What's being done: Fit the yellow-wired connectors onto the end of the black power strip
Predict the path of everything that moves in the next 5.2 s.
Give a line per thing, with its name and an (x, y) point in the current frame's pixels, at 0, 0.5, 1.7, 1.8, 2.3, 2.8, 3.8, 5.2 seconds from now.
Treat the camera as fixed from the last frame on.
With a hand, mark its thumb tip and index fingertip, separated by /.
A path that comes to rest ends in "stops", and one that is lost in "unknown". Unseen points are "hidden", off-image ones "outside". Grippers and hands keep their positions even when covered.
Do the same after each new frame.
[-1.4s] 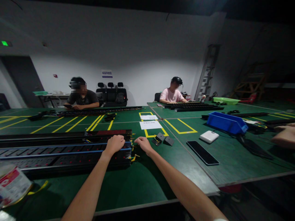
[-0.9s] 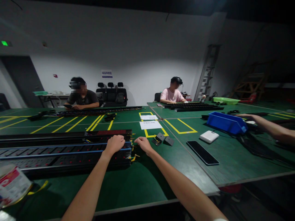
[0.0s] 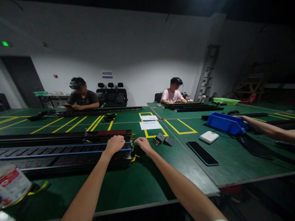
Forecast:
left hand: (122, 140)/(122, 144) (122, 140)/(122, 144) (122, 140)/(122, 144) (122, 140)/(122, 144) (122, 140)/(122, 144) (122, 139)/(122, 144) (136, 159)/(132, 156) (134, 156)/(132, 157)
right hand: (137, 142)/(134, 143) (137, 142)/(134, 143) (137, 142)/(134, 143) (137, 142)/(134, 143) (137, 142)/(134, 143) (139, 141)/(136, 143) (147, 140)/(146, 141) (164, 138)/(169, 138)

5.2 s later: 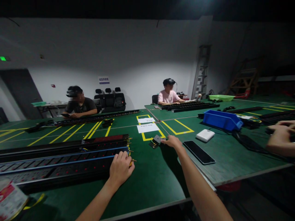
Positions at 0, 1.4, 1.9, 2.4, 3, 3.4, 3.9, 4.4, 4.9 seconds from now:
small black connector with yellow wires: (164, 141) (142, 157) (138, 157) stops
right hand: (161, 140)/(167, 140) (139, 166)/(139, 159) (137, 166)/(135, 159) (134, 163)/(134, 157) (135, 161)/(137, 157) stops

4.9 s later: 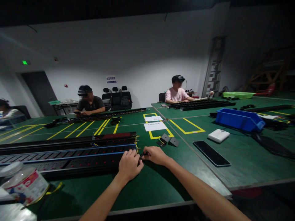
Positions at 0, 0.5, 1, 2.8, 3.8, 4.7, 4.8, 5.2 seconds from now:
left hand: (140, 160)/(138, 160) (140, 160)/(138, 160) (140, 160)/(138, 160) (142, 214)/(143, 201) (127, 182)/(127, 192) stops

